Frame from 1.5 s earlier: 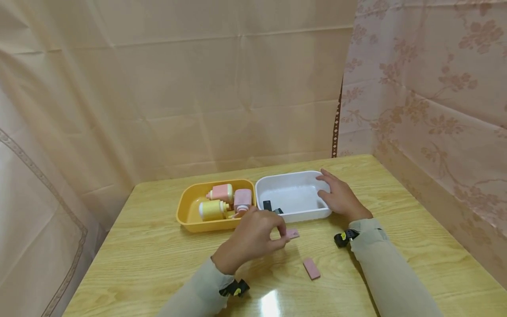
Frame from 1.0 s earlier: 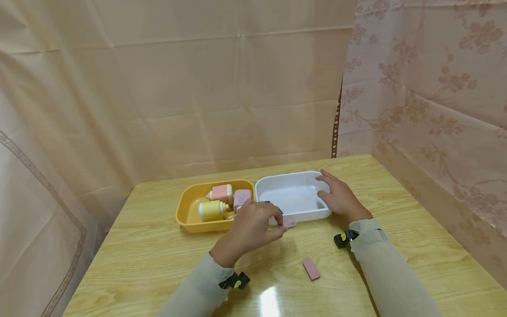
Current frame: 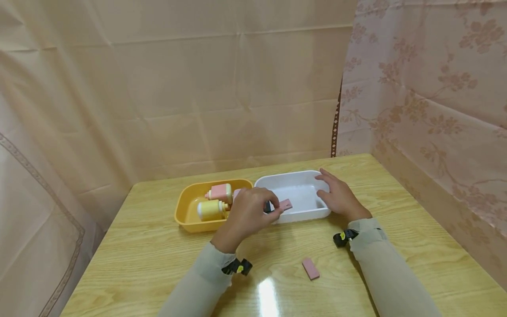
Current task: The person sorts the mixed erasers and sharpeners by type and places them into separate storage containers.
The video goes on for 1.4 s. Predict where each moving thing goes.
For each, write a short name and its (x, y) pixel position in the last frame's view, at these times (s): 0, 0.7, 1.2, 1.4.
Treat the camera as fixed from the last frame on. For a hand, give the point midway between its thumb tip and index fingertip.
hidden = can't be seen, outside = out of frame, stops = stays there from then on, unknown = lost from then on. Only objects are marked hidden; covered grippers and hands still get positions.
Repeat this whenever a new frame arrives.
pink eraser: (284, 205) (286, 190) (282, 189) (280, 189)
left hand: (281, 209) (283, 195) (279, 194) (277, 193)

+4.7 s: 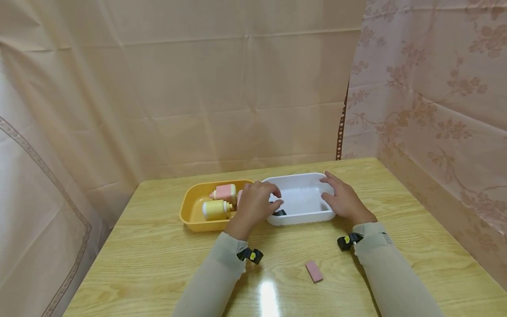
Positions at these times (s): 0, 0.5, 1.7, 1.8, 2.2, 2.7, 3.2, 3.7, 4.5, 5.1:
pink eraser: (314, 271) (314, 271) (314, 271) (314, 271) (314, 271) (314, 272) (311, 264) (306, 253) (298, 212) (289, 198)
left hand: (282, 201) (295, 210) (309, 254) (309, 256) (310, 258) (314, 268) (306, 259) (307, 253) (296, 213) (288, 199)

